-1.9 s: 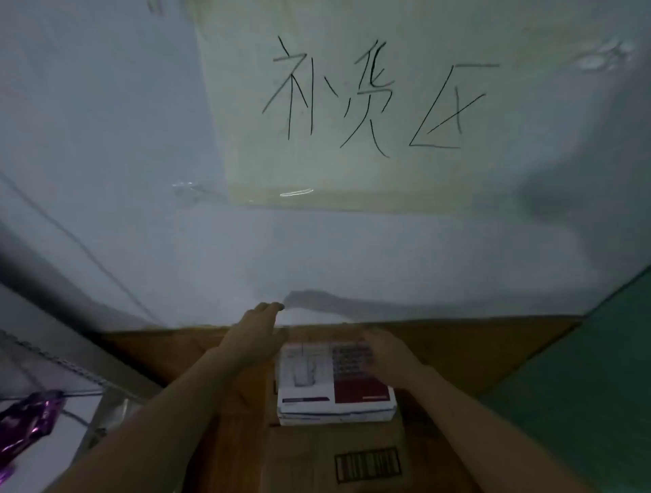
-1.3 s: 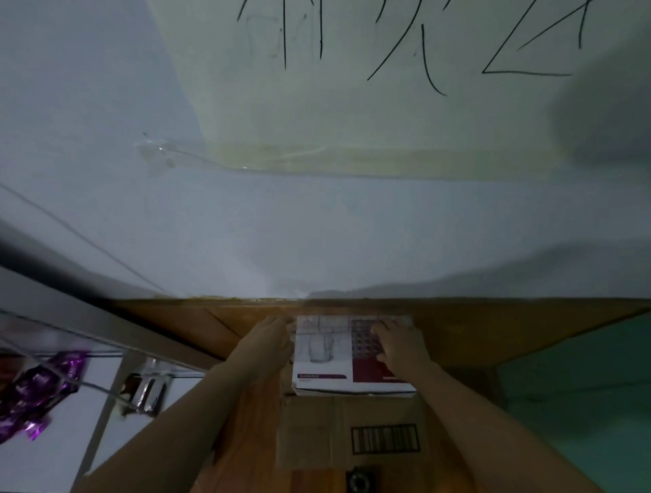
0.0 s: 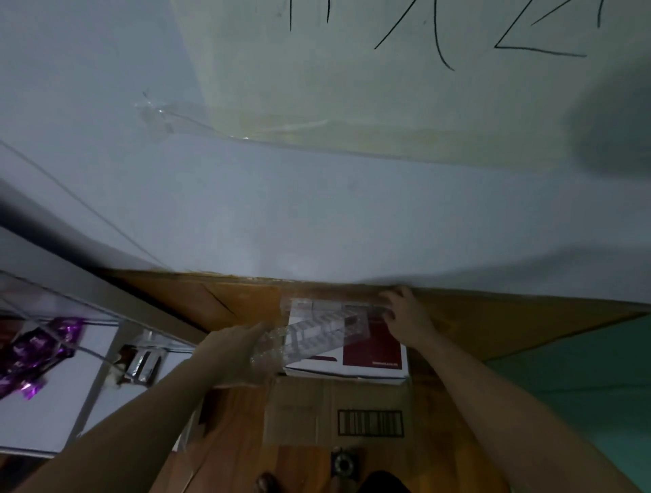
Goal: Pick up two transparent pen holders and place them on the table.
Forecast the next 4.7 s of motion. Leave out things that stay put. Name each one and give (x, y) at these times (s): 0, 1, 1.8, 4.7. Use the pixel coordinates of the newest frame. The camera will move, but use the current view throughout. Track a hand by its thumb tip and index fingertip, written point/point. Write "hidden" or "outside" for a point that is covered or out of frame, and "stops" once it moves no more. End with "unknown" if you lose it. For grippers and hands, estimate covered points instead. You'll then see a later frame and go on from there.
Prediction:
transparent pen holder: (305, 343) (295, 379) outside hidden
transparent pen holder: (338, 306) (371, 348) outside hidden
left hand: (269, 379)/(274, 324) (277, 426)/(285, 402) outside unknown
right hand: (384, 313)/(381, 294) (386, 389)/(398, 363) outside unknown

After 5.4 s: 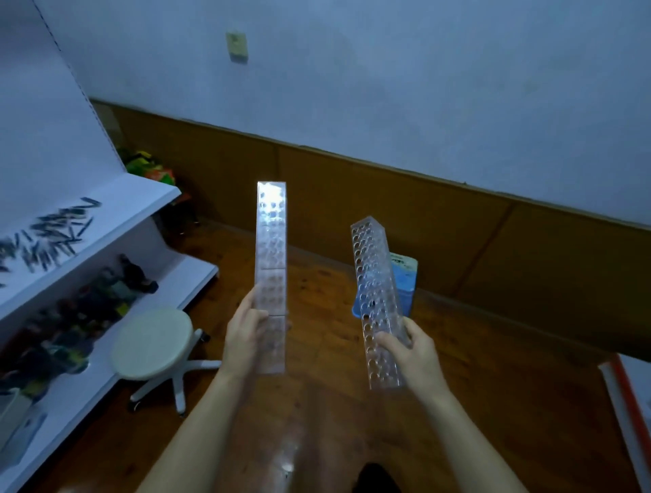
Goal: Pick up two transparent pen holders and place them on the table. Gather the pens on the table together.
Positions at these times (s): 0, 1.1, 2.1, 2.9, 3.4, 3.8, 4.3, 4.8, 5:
transparent pen holder: (271, 276) (130, 178) outside (14, 217) (82, 193) (115, 195) (124, 195) (128, 193) (125, 190)
transparent pen holder: (377, 302) (189, 155) (43, 165) (80, 206) (124, 190) (141, 182) stops
left hand: (267, 310)/(273, 288) (141, 179)/(132, 167) outside (15, 229)/(9, 217) (79, 200)/(80, 193) (107, 190)/(110, 191) (115, 191)/(117, 191) (120, 186)/(111, 186) (109, 188)/(100, 185)
right hand: (375, 334)/(376, 324) (197, 162)/(197, 160) (51, 163)/(51, 162) (85, 214)/(88, 206) (129, 199)/(133, 191) (139, 188)/(145, 183) (139, 184)/(144, 176) (141, 184)/(138, 174) (132, 179)/(129, 170)

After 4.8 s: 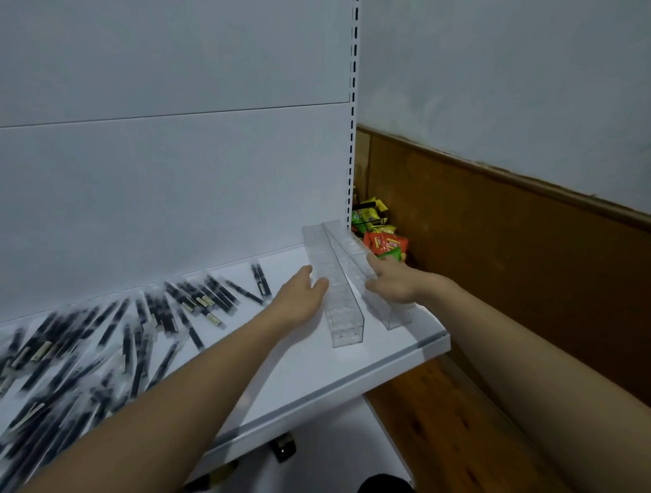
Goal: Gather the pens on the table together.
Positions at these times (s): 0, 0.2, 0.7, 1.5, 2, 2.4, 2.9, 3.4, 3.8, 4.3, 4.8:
transparent pen holder: (333, 286) (335, 269) stops
transparent pen holder: (366, 272) (366, 274) (335, 241) stops
pile of black pens: (112, 346) (112, 346) (112, 346) (112, 346) (112, 346) outside outside outside outside outside outside
left hand: (325, 276)/(309, 263) (299, 279)/(289, 259) (15, 348)/(24, 331) outside outside outside outside outside outside outside outside
right hand: (370, 280)/(371, 253) (358, 268)/(361, 240) (160, 319)/(166, 289) (36, 359)/(48, 324) (66, 435)/(82, 390) outside outside outside outside outside outside

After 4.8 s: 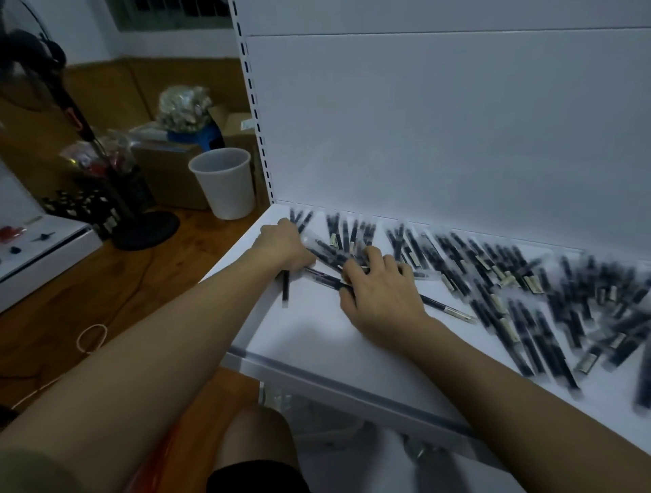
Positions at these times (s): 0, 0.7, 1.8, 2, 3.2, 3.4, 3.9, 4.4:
pile of black pens: (478, 285) (497, 282) (495, 280) (502, 278) (534, 299) (539, 302) (544, 299) (528, 291)
left hand: (312, 264)/(289, 241) (294, 245)/(291, 241) (302, 237)/(293, 238) (304, 237)/(295, 233) (525, 267)/(525, 262) (543, 256)/(535, 253) (417, 231)/(408, 233) (339, 218)/(310, 218)
right hand: (342, 287)/(352, 274) (371, 268)/(387, 227) (360, 253)/(362, 240) (365, 253)/(368, 242) (578, 261)/(593, 258) (601, 255)/(598, 237) (541, 260)/(523, 233) (457, 266)/(453, 253)

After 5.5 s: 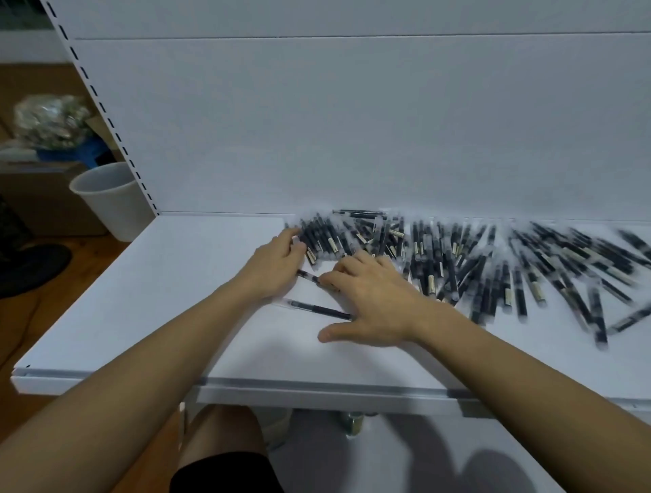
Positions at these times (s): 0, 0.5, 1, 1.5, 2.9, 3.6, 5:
pile of black pens: (442, 264) (450, 263) (455, 261) (448, 270) (461, 272) (453, 272) (459, 274)
left hand: (299, 242)/(301, 232) (263, 235)/(273, 228) (332, 229)/(321, 215) (390, 235)/(359, 213) (407, 238)/(382, 216) (403, 238)/(383, 217) (405, 236)/(392, 214)
right hand: (316, 327)/(323, 282) (325, 276)/(332, 272) (372, 234)/(379, 209) (537, 241)/(536, 226) (512, 242)/(543, 223) (532, 223)/(554, 196) (600, 279)/(614, 275)

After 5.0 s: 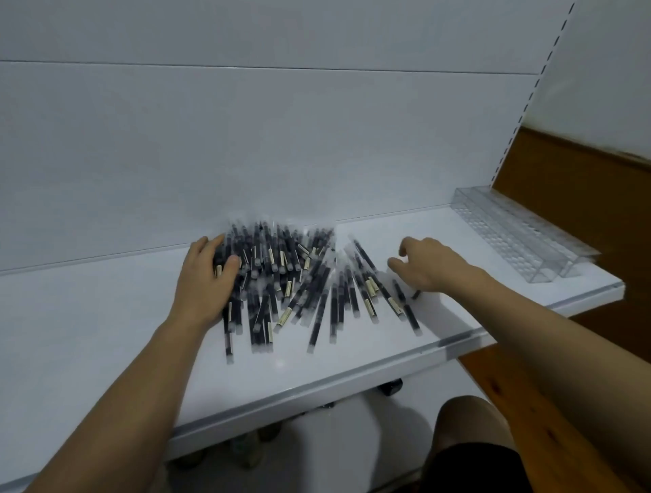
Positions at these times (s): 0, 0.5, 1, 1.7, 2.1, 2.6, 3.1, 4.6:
pile of black pens: (292, 280) (293, 280) (293, 279) (282, 277) (278, 277) (266, 284) (268, 282) (262, 280)
left hand: (234, 255)/(221, 235) (236, 259)/(229, 238) (232, 257)/(228, 237) (232, 258)/(227, 238) (220, 249)/(217, 231) (249, 266)/(233, 264) (244, 256)/(240, 271) (219, 252)/(200, 229)
right hand: (391, 259)/(404, 253) (378, 272)/(380, 258) (343, 281)/(366, 242) (367, 254)/(374, 237) (324, 230)/(327, 225) (229, 224)/(241, 215) (239, 209)/(247, 198) (267, 295)/(262, 278)

